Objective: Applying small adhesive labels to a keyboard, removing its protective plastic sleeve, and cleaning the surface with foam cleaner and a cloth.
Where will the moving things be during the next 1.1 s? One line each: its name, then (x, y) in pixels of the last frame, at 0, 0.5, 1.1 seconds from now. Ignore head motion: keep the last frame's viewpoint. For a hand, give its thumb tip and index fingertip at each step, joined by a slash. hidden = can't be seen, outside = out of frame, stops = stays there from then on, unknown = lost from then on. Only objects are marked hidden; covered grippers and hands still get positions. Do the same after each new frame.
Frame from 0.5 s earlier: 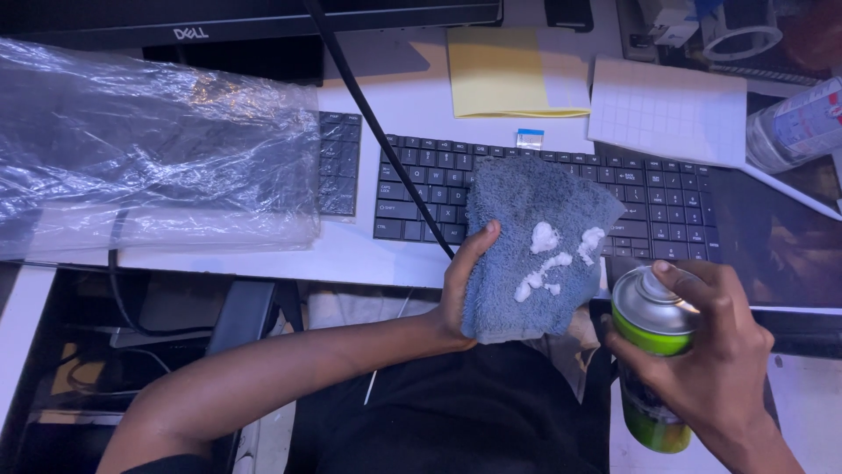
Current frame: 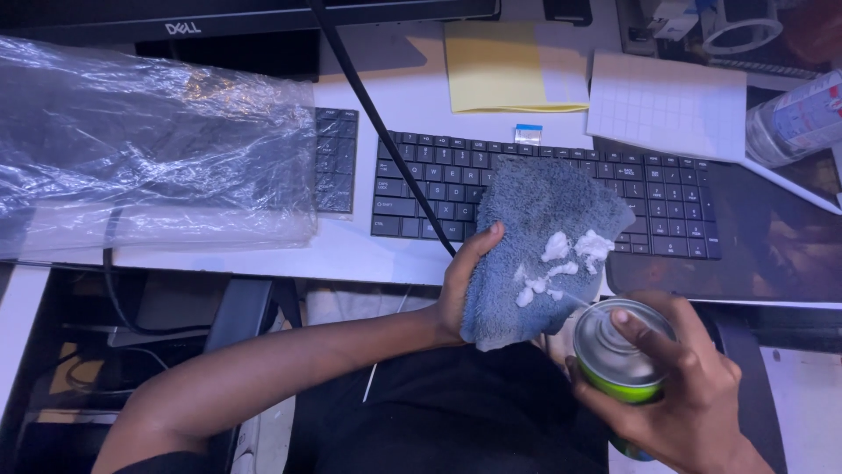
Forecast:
green foam cleaner spray can: (624, 375) (648, 364) (666, 354)
left hand: (504, 226)/(557, 219) (510, 235)/(560, 234) (513, 243)/(558, 233)
right hand: (574, 373)/(629, 313) (607, 356)/(674, 286) (622, 340)/(702, 280)

